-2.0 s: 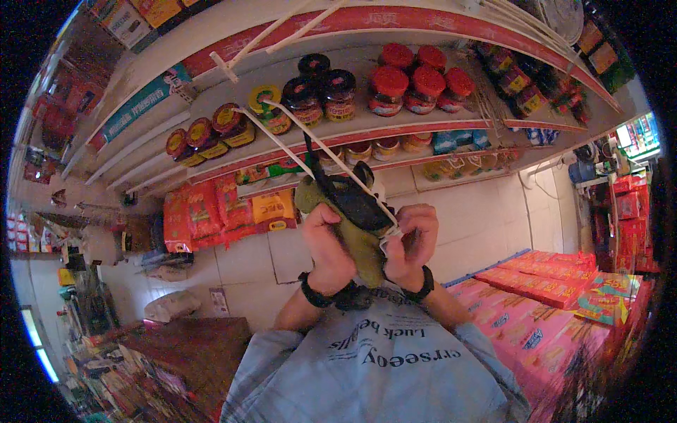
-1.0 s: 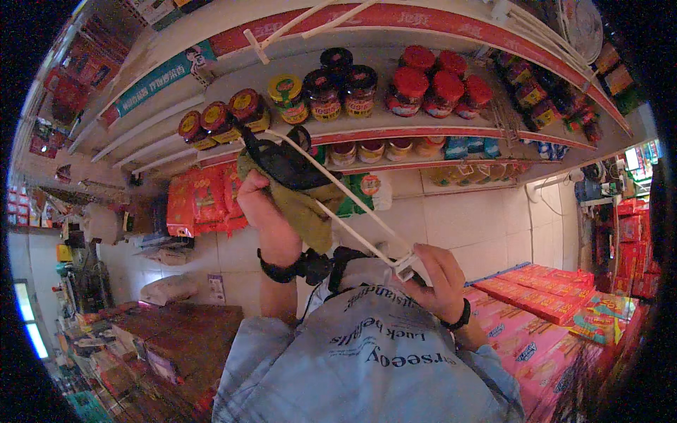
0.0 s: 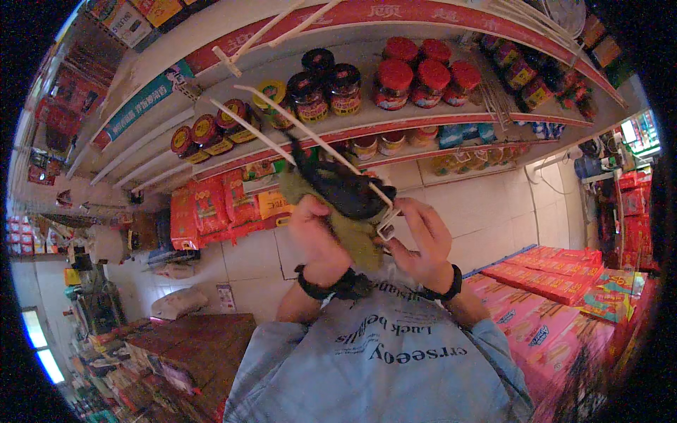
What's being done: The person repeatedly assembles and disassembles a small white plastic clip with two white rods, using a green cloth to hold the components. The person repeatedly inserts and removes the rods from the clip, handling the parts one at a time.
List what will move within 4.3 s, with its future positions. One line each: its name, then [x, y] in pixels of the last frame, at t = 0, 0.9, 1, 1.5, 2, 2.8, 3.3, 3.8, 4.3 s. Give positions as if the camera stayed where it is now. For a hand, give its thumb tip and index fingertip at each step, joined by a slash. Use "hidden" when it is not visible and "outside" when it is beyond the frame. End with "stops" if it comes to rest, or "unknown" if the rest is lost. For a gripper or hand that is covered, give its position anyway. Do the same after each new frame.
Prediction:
green and black cleaning cloth: [341, 203] [296, 196] [326, 208] [345, 208] [342, 207] [331, 199] [337, 198] [332, 203] [340, 212]
white double-rod display hook: [312, 159] [324, 192] [321, 176] [325, 169] [329, 169] [315, 179] [316, 167] [309, 164] [311, 168]
left hand: [316, 195]/[324, 182] [275, 193]/[280, 189] [306, 202]/[311, 198] [344, 216]/[352, 200] [329, 218]/[342, 192] [319, 211]/[321, 209] [326, 205]/[324, 199] [328, 210]/[327, 212] [331, 216]/[331, 214]
right hand: [388, 237]/[400, 204] [409, 263]/[415, 240] [402, 255]/[411, 228] [390, 243]/[409, 212] [405, 243]/[417, 219] [416, 221]/[398, 224] [410, 213]/[386, 221] [386, 236]/[388, 215] [375, 225]/[380, 224]

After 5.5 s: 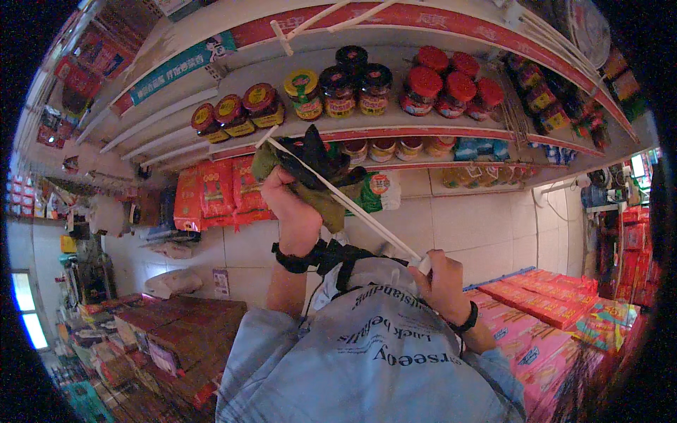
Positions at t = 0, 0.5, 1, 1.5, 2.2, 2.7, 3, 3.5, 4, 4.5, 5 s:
green and black cleaning cloth: [304, 178] [294, 182] [321, 190] [328, 194] [357, 205] [354, 195] [368, 205] [390, 224] [389, 218] [370, 210] [388, 230]
white double-rod display hook: [344, 201] [339, 190] [349, 193] [359, 201] [339, 169] [337, 171] [372, 152] [440, 196] [437, 195] [371, 153] [424, 191]
left hand: [281, 163]/[294, 158] [276, 181]/[278, 174] [304, 183]/[309, 177] [303, 161]/[317, 155] [343, 184]/[352, 171] [363, 203]/[348, 179] [383, 212]/[391, 208] [405, 253]/[409, 241] [403, 245]/[406, 223] [369, 176]/[382, 180] [386, 188]/[404, 199]
right hand: [414, 267]/[426, 256] [422, 237]/[419, 243] [412, 253]/[418, 251] [421, 262]/[422, 263] [402, 241]/[408, 239] [398, 252]/[409, 242] [417, 242]/[423, 228] [465, 137]/[460, 173] [463, 132]/[461, 164] [443, 188]/[433, 187] [447, 135]/[431, 138]

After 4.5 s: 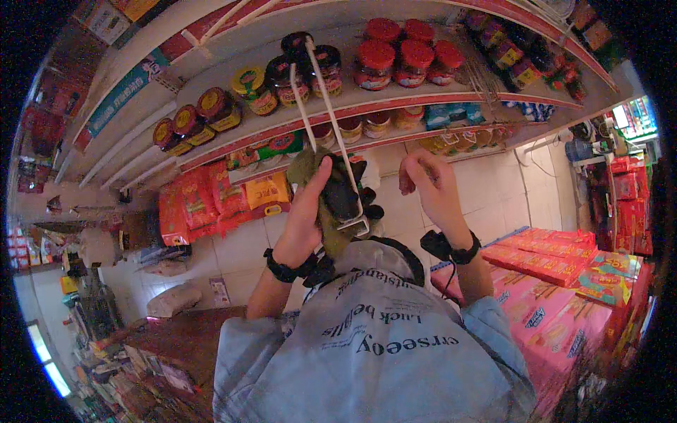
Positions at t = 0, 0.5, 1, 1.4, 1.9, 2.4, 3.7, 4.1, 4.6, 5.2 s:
green and black cleaning cloth: [334, 196] [357, 214] [346, 213] [333, 208] [340, 221] [297, 200] [329, 192] [359, 170] [362, 179] [346, 146]
white double-rod display hook: [326, 137] [388, 167] [404, 171] [410, 172] [411, 169] [415, 169] outside outside outside outside
left hand: [326, 161]/[343, 163] [347, 170]/[370, 179] [326, 177]/[349, 179] [307, 174]/[334, 172] [348, 244]/[353, 214] [275, 187]/[285, 175] [324, 182]/[326, 175] [347, 159]/[351, 156] [352, 161]/[356, 158] [371, 172]/[350, 138]
right hand: [408, 160]/[399, 161] [403, 104]/[386, 110] [421, 107]/[409, 112] [436, 103]/[431, 111] [439, 108]/[433, 112] [454, 106]/[445, 109] unknown

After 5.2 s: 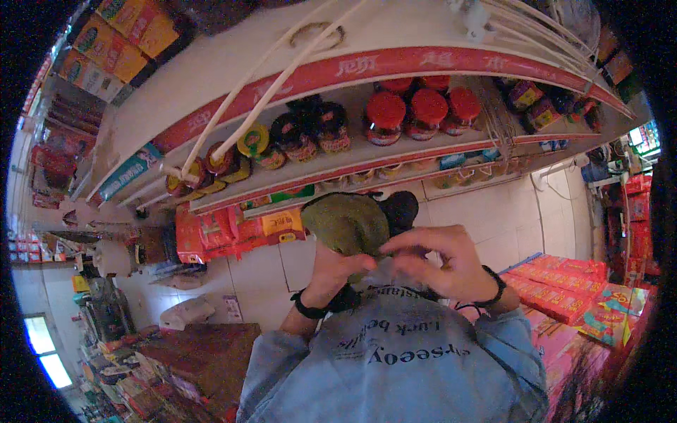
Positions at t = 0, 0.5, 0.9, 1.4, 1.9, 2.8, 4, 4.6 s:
green and black cleaning cloth: [351, 222] [315, 252] [285, 265] [275, 268] [270, 263] [297, 249] [401, 251] [402, 276]
white double-rod display hook: [270, 69] [270, 69] [270, 69] [270, 69] [358, 44] [430, 247] [431, 225] [410, 249]
left hand: [372, 255]/[356, 208] [350, 292]/[324, 243] [301, 271]/[295, 252] [278, 267]/[271, 251] [269, 258]/[263, 245] [266, 235]/[290, 221] [412, 254]/[420, 227] [393, 270]/[409, 246]
right hand: [401, 259]/[393, 246] [337, 312]/[327, 299] [319, 275]/[319, 261] outside outside [508, 240]/[495, 232] [468, 265]/[466, 256] [458, 272]/[455, 263]

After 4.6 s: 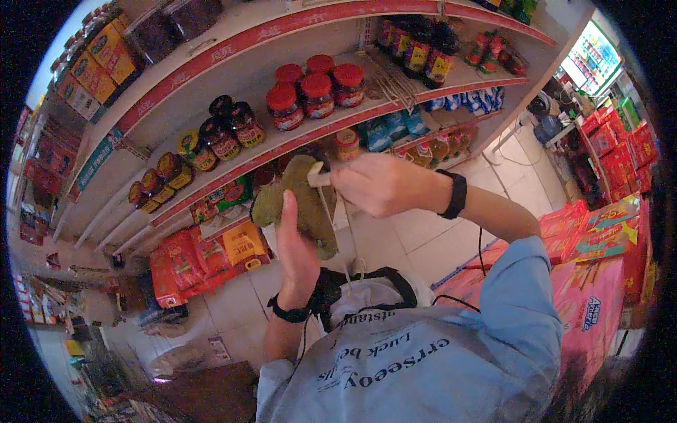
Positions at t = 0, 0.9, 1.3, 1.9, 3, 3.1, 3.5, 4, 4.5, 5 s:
green and black cleaning cloth: [298, 201] [291, 186] [298, 185] [300, 184] [293, 186] [291, 189] [288, 199] [287, 200] [285, 197] [274, 196]
white double-rod display hook: [330, 206] [324, 193] [333, 200] [343, 214] [328, 206] [330, 209] [329, 221] [336, 229] [332, 226] [322, 225]
left hand: [283, 190]/[299, 173] [295, 178]/[306, 163] [308, 178]/[310, 166] [327, 188]/[316, 170] [318, 184]/[297, 168] [314, 192]/[295, 177] [312, 200]/[291, 181] [308, 207]/[287, 185] [305, 199]/[287, 183] [285, 199]/[268, 183]
right hand: [360, 191]/[347, 176] [354, 196]/[341, 182] [362, 187]/[346, 174] [364, 184]/[354, 178] [372, 165]/[359, 171] [378, 161]/[362, 178] [387, 165]/[398, 197] [355, 172]/[352, 173] [354, 185]/[345, 174] [396, 143]/[384, 170]

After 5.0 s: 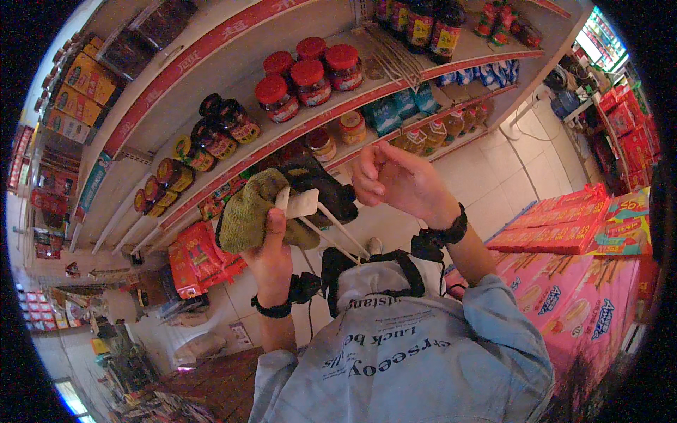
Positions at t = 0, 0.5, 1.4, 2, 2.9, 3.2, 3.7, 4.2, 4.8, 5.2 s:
green and black cleaning cloth: [262, 206] [265, 207] [258, 211] [264, 221] [274, 226] [284, 230] [300, 235] [301, 231] [285, 219] [313, 228]
white double-rod display hook: [323, 224] [328, 227] [312, 237] [322, 246] [333, 248] [341, 246] [347, 233] [345, 226] [343, 221] [351, 224]
left hand: [273, 210]/[256, 192] [278, 209]/[261, 187] [255, 219]/[240, 202] [268, 230]/[254, 213] [283, 234]/[263, 209] [302, 242]/[274, 215] [332, 244]/[310, 216] [334, 235]/[317, 209] [295, 235]/[292, 205] [324, 236]/[321, 209]
right hand: [388, 141]/[376, 172] [332, 195]/[327, 183] [475, 186]/[390, 253] [491, 206]/[421, 306] [441, 226]/[402, 237] [366, 238]/[378, 223] [353, 244]/[365, 208] [347, 238]/[356, 203] [346, 233]/[353, 196] [347, 231]/[354, 194]

